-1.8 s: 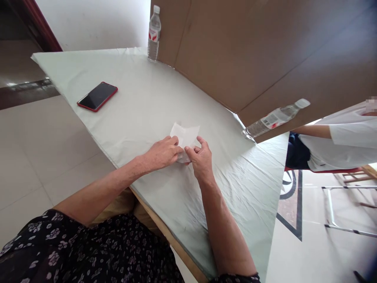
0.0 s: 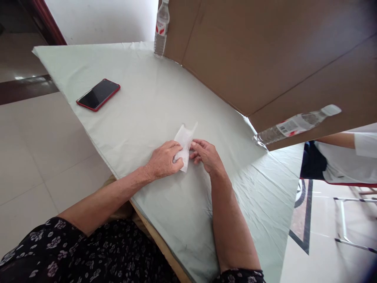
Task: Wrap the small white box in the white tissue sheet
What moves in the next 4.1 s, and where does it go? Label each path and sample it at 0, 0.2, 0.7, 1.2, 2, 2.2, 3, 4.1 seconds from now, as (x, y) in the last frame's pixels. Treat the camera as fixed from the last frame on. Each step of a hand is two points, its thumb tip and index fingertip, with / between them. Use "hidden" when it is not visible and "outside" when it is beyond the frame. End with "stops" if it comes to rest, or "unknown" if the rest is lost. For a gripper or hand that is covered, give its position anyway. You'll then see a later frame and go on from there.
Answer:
white translucent tissue sheet: (184, 144) (185, 143) (184, 141) (185, 143) (182, 154) (183, 162) (183, 147) (181, 146)
left hand: (179, 158)/(183, 153) (179, 159)/(184, 152) (177, 158)/(190, 150) (178, 158)/(187, 156) (178, 157)/(181, 144) (179, 158)/(180, 154) (180, 147)/(176, 148) (181, 149)/(182, 132)
right hand: (189, 142)/(190, 142) (185, 141)/(188, 141) (184, 138)/(188, 142) (185, 134)/(187, 135) (185, 157)/(180, 155) (186, 163)/(180, 159) (183, 152)/(186, 136) (177, 153)/(182, 141)

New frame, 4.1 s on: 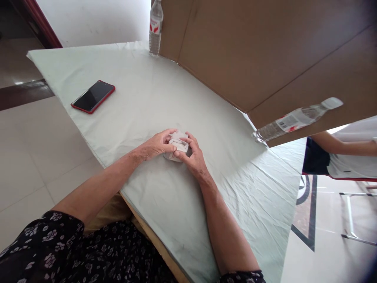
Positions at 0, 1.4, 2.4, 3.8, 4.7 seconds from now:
left hand: (177, 148)/(179, 131) (175, 148)/(178, 133) (174, 141)/(176, 130) (171, 138)/(175, 131) (164, 138)/(166, 128)
right hand: (174, 152)/(179, 140) (186, 138)/(186, 135) (185, 149)/(189, 136) (173, 158)/(185, 132) (174, 156)/(183, 135)

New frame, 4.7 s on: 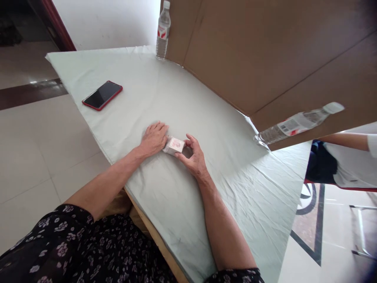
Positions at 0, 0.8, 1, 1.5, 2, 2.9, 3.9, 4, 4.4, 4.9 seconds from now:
white translucent tissue sheet: (174, 146) (177, 146) (175, 146) (176, 148) (175, 148) (179, 151) (187, 155) (187, 154) (186, 151) (190, 150)
small white box with red logo: (176, 146) (177, 146) (176, 146) (176, 148) (175, 147) (179, 152) (183, 158) (183, 158) (184, 154) hidden
left hand: (166, 136)/(169, 127) (169, 147)/(173, 123) (171, 153)/(177, 127) (171, 152)/(179, 130) (169, 153)/(180, 130) (176, 159)/(184, 135) (176, 165)/(189, 138) (176, 164)/(188, 137) (176, 160)/(187, 135) (179, 165)/(187, 147)
right hand: (175, 154)/(184, 134) (175, 154)/(183, 134) (174, 154)/(184, 134) (174, 156)/(182, 136) (179, 150)/(181, 142) (190, 144)/(186, 145) (207, 139)/(203, 135) (205, 142)/(201, 135) (193, 143)/(192, 152) (209, 136)/(204, 144)

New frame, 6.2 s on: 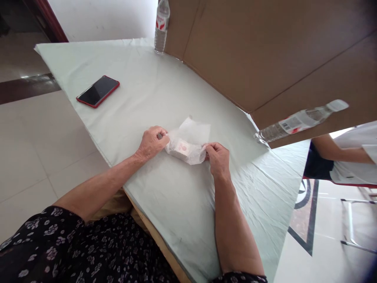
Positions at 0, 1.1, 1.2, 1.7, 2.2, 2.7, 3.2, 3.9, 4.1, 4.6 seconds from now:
white translucent tissue sheet: (188, 144) (185, 141) (180, 150) (179, 149) stops
small white box with red logo: (182, 150) (182, 150) (182, 150) (188, 147) (218, 146) (218, 148) (218, 148) (189, 143) (178, 146) (178, 146)
left hand: (166, 137)/(164, 140) (171, 130)/(174, 127) (173, 140)/(176, 140) (173, 162)/(177, 139) (170, 158)/(174, 135) (168, 156)/(172, 133) (169, 157)/(175, 137) (169, 159)/(176, 134) (169, 158)/(176, 134) (169, 154)/(176, 133)
right hand: (204, 145)/(204, 148) (193, 156)/(187, 157) (188, 166)/(185, 169) (187, 151)/(189, 138) (209, 145)/(215, 132) (181, 168)/(184, 145) (185, 162)/(187, 143) (189, 149)/(191, 136) (178, 154)/(179, 138) (178, 154)/(180, 140)

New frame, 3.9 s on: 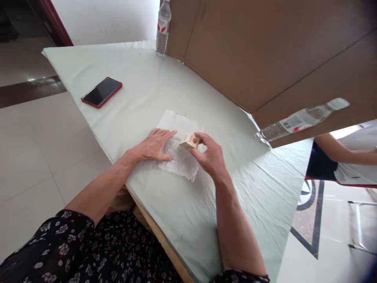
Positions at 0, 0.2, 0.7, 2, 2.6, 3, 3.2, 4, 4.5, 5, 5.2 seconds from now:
white translucent tissue sheet: (178, 146) (178, 146) (178, 146) (182, 135) (180, 135) (181, 138) (182, 140) (176, 136) (178, 135) (181, 135) (183, 136)
small white box with red logo: (190, 141) (180, 145) (179, 145) (181, 144) (179, 147) (179, 149) (179, 149) hidden hidden hidden hidden
left hand: (170, 158)/(177, 133) (170, 157)/(178, 134) (170, 153)/(177, 133) (174, 144)/(173, 143) (178, 142)/(175, 145) (177, 143)/(173, 145) (176, 143)/(173, 144) (156, 138)/(152, 128) (163, 141)/(158, 133) (162, 143)/(159, 141) (167, 141)/(165, 140)
right hand: (190, 148)/(192, 135) (179, 153)/(180, 137) (179, 152)/(181, 139) (188, 145)/(190, 149) (186, 145)/(188, 149) (187, 145)/(188, 148) (192, 143)/(192, 143) (173, 152)/(170, 147) stops

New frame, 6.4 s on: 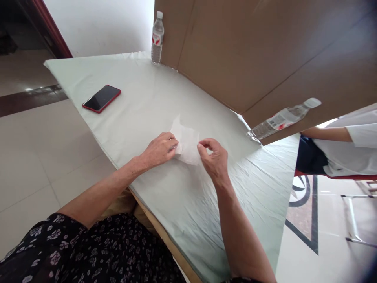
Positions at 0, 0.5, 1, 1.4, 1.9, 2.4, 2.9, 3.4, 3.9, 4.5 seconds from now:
white translucent tissue sheet: (186, 142) (186, 143) (184, 140) (181, 138) (181, 136) (180, 137) (181, 137) (180, 137) (182, 138) (178, 144)
left hand: (173, 148)/(176, 150) (173, 150)/(177, 153) (173, 151)/(180, 152) (173, 151)/(180, 139) (177, 150)/(174, 151) (176, 150)/(181, 142) (176, 150)/(178, 149) (176, 151)/(179, 148) (175, 150)/(179, 147) (176, 148)/(177, 137)
right hand: (198, 146)/(197, 147) (186, 151)/(198, 141) (183, 143)/(195, 134) (180, 148)/(188, 134) (186, 145)/(186, 132) (180, 135)/(184, 137) (182, 132)/(183, 135) (181, 128)/(181, 129) (183, 129)/(182, 129) (183, 141)/(179, 142)

